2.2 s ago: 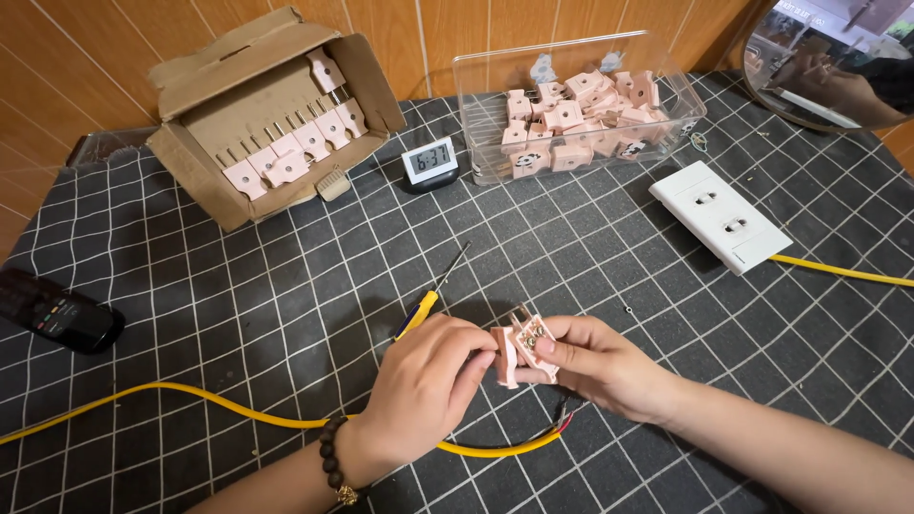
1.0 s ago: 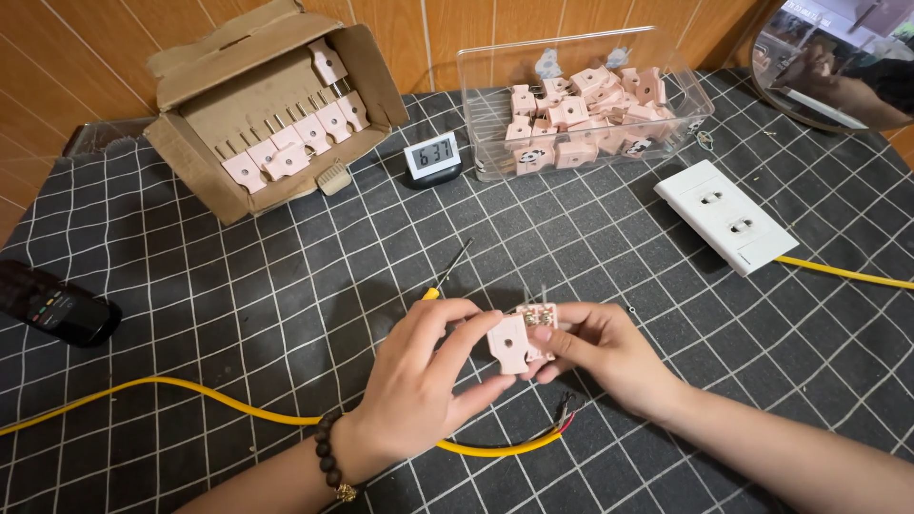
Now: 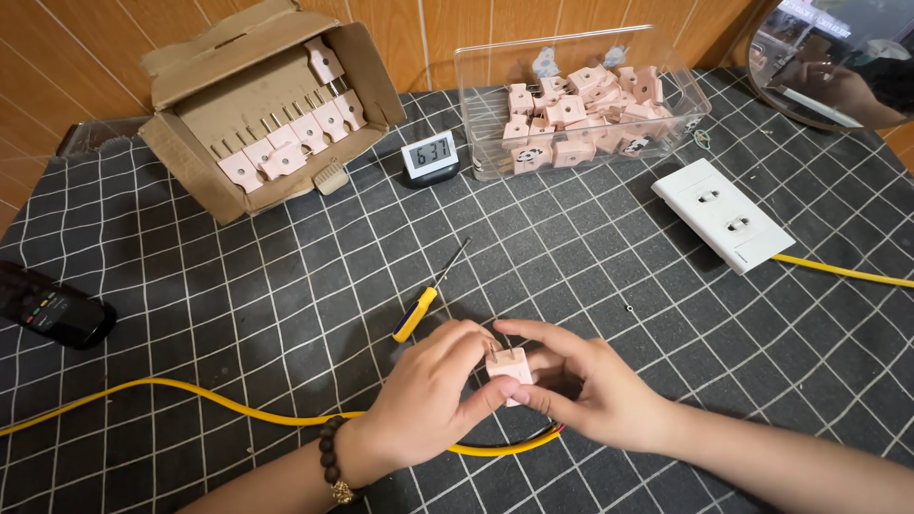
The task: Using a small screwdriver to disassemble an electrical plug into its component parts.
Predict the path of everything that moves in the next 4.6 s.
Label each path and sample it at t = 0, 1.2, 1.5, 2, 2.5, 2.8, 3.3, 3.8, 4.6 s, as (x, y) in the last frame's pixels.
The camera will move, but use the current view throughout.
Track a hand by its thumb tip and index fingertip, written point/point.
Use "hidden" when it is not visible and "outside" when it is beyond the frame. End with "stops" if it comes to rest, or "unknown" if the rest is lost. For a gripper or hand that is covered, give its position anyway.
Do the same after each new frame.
pink two-prong plug: (508, 370) (505, 378) (506, 379) (513, 388) (513, 389) (513, 387) (506, 371) (511, 378) (567, 269)
small yellow and blue screwdriver: (431, 291) (431, 291) (431, 291) (431, 291) (431, 291) (431, 291) (431, 291) (431, 291) (457, 286)
left hand: (512, 382)/(490, 358) (509, 383)/(489, 372) (510, 386)/(492, 372) (515, 399)/(501, 374) (517, 402)/(493, 379) (518, 397)/(492, 373) (514, 387)/(489, 366) (508, 383)/(488, 361) (450, 312)/(442, 290)
right hand: (516, 398)/(497, 323) (655, 325)/(639, 340) (653, 330)/(640, 344) (532, 363)/(523, 357) (522, 388)/(508, 389) (525, 377)/(505, 377) (521, 410)/(499, 373) (519, 412)/(511, 384) (567, 288)/(566, 279)

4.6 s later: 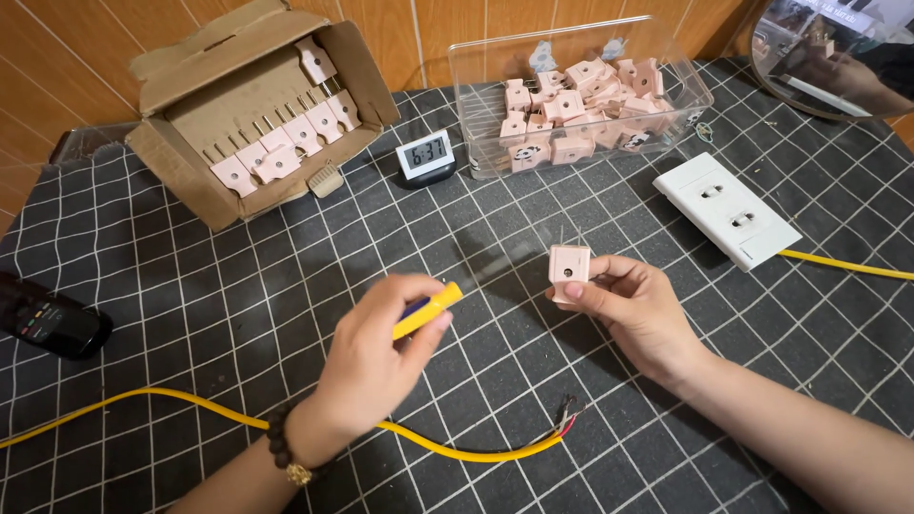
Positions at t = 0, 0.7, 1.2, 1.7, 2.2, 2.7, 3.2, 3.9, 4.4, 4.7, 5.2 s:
pink two-prong plug: (568, 270) (562, 280) (561, 281) (560, 281) (554, 287) (551, 289) (550, 290) (545, 297) (549, 293) (554, 284) (543, 302)
small yellow and blue screwdriver: (454, 291) (479, 337) (473, 328) (475, 324) (476, 324) (467, 323) (466, 325) (471, 329) (473, 328) (470, 324) (475, 340)
left hand: (448, 318)/(439, 295) (472, 351)/(471, 338) (469, 351)/(468, 310) (472, 341)/(474, 320) (473, 352)/(476, 320) (466, 340)/(462, 299) (458, 334)/(460, 300) (464, 340)/(466, 342) (461, 343)/(471, 342) (467, 344)/(460, 298) (472, 348)/(462, 371)
right hand: (568, 289)/(567, 280) (557, 314)/(566, 292) (557, 313)/(566, 292) (555, 311)/(566, 292) (551, 316)/(561, 297) (548, 319)/(559, 303) (548, 318)/(560, 303) (547, 321)/(558, 311) (549, 317)/(559, 305) (554, 311)/(565, 296) (545, 328)/(558, 315)

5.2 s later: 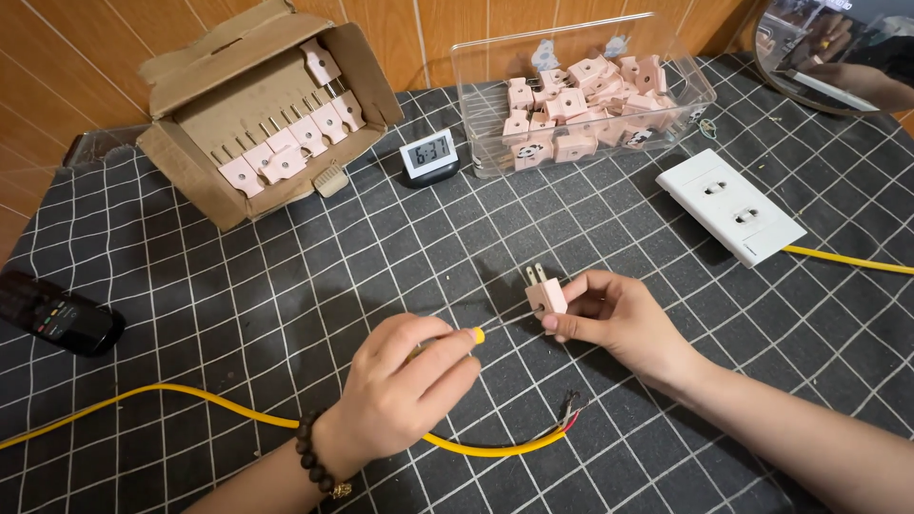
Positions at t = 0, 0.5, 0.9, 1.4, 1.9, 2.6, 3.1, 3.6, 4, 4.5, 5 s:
pink two-prong plug: (546, 298) (549, 292) (555, 277) (564, 266) (571, 262) (566, 275) (548, 303) (571, 263) (575, 262) (580, 266) (585, 267)
small yellow and blue screwdriver: (477, 336) (480, 329) (468, 324) (472, 308) (485, 330) (479, 337) (485, 341) (468, 314) (479, 320) (485, 329) (486, 337)
left hand: (474, 343)/(464, 366) (470, 345)/(477, 350) (459, 338)/(469, 325) (466, 336)/(473, 315) (467, 339)/(490, 359) (458, 323)/(490, 379) (475, 362)/(483, 339) (463, 330)/(468, 306) (474, 341)/(484, 317) (475, 345)/(489, 339) (472, 344)/(495, 353)
right hand: (548, 325)/(560, 312) (551, 315)/(557, 304) (562, 304)/(553, 273) (576, 286)/(563, 266) (576, 288)/(564, 258) (567, 307)/(572, 277) (546, 336)/(550, 316) (570, 296)/(569, 262) (575, 294)/(571, 260) (578, 297)/(568, 262) (582, 299)/(583, 277)

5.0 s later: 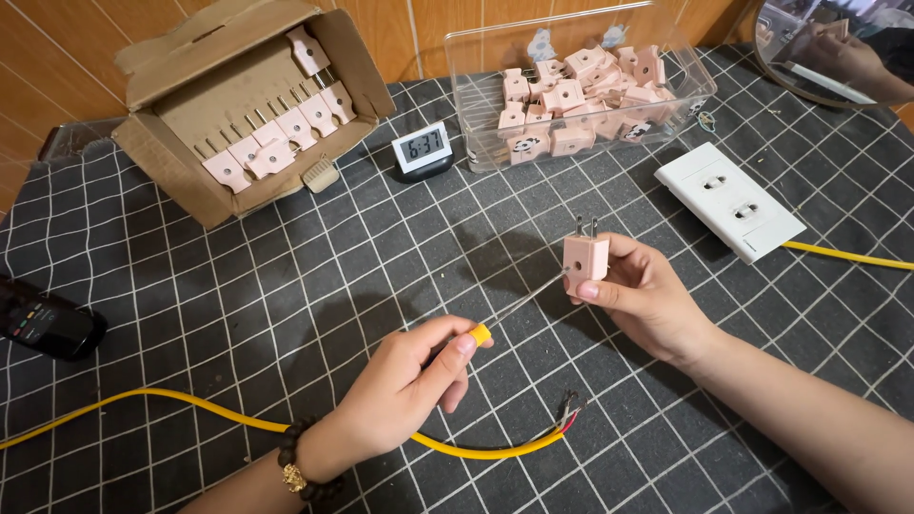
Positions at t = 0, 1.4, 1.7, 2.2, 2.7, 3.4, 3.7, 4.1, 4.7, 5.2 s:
pink two-prong plug: (584, 260) (568, 284) (549, 300) (574, 252) (567, 268) (562, 285) (549, 302) (549, 288) (548, 271) (549, 284)
small yellow and blue screwdriver: (483, 333) (472, 328) (478, 344) (465, 312) (485, 341) (492, 337) (469, 339) (468, 331) (467, 327) (464, 347)
left hand: (469, 341)/(492, 349) (466, 341)/(484, 332) (479, 347)/(466, 352) (464, 331)/(471, 297) (475, 344)/(505, 351) (482, 360)/(492, 337) (451, 332)/(485, 330) (465, 334)/(475, 309) (466, 337)/(479, 305) (463, 335)/(503, 323)
right hand: (580, 294)/(582, 270) (563, 322)/(575, 297) (549, 333)/(559, 314) (579, 275)/(564, 247) (567, 299)/(563, 271) (555, 313)/(562, 286) (546, 332)/(549, 308) (550, 319)/(552, 294) (570, 291)/(556, 269) (562, 316)/(554, 281)

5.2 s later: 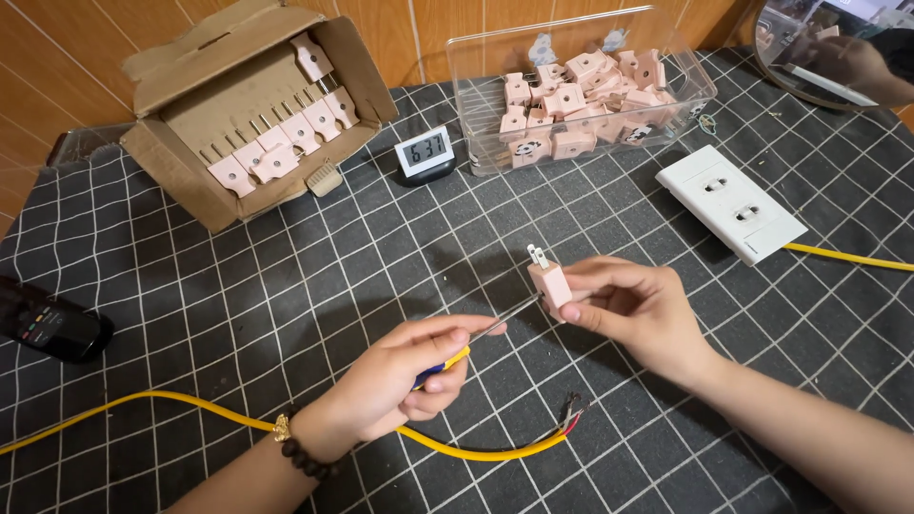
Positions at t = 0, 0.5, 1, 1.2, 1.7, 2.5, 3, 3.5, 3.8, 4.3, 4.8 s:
pink two-prong plug: (550, 287) (538, 308) (557, 271) (560, 270) (556, 278) (555, 281) stops
small yellow and blue screwdriver: (466, 350) (468, 341) (474, 323) (469, 311) (463, 316) (460, 317) (460, 314) (458, 320) (465, 324) stops
left hand: (464, 338)/(504, 325) (456, 347)/(486, 330) (467, 345)/(478, 312) (461, 327)/(476, 301) (445, 311)/(466, 316) (453, 334)/(454, 297) (444, 319)/(459, 299) (439, 316)/(460, 300) (467, 338)/(471, 327) (459, 338)/(470, 335) (453, 331)/(468, 324)
right hand: (564, 318)/(556, 284) (548, 340)/(544, 312) (567, 297)/(566, 268) (571, 296)/(566, 269) (569, 303)/(571, 285) (567, 309)/(570, 289) stops

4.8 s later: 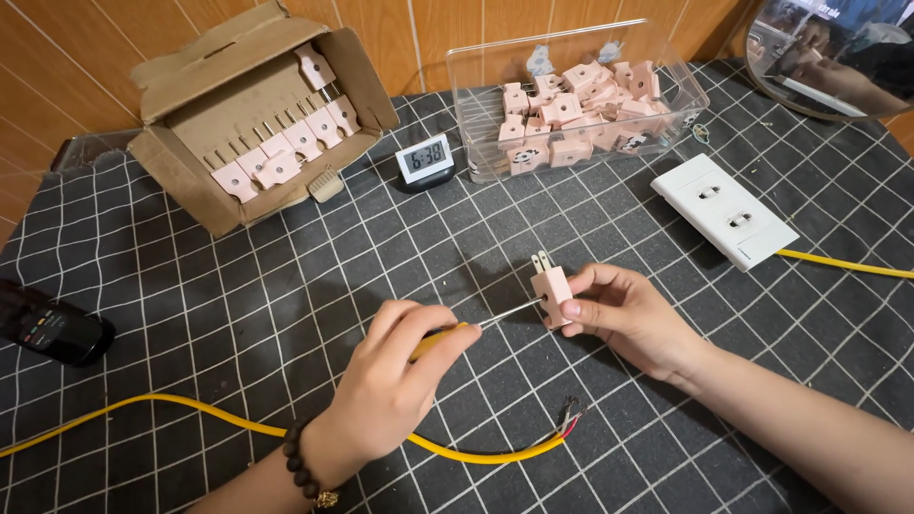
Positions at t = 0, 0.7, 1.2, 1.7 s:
pink two-prong plug: (551, 293) (555, 306) (484, 330) hidden
small yellow and blue screwdriver: (467, 327) (445, 318) stops
left hand: (454, 336)/(469, 329) (444, 332)/(443, 305) (455, 324)/(457, 312) (280, 124)/(298, 99)
right hand: (567, 313)/(566, 298) (544, 347)/(557, 281) (521, 402)/(522, 338) (524, 371)/(516, 330)

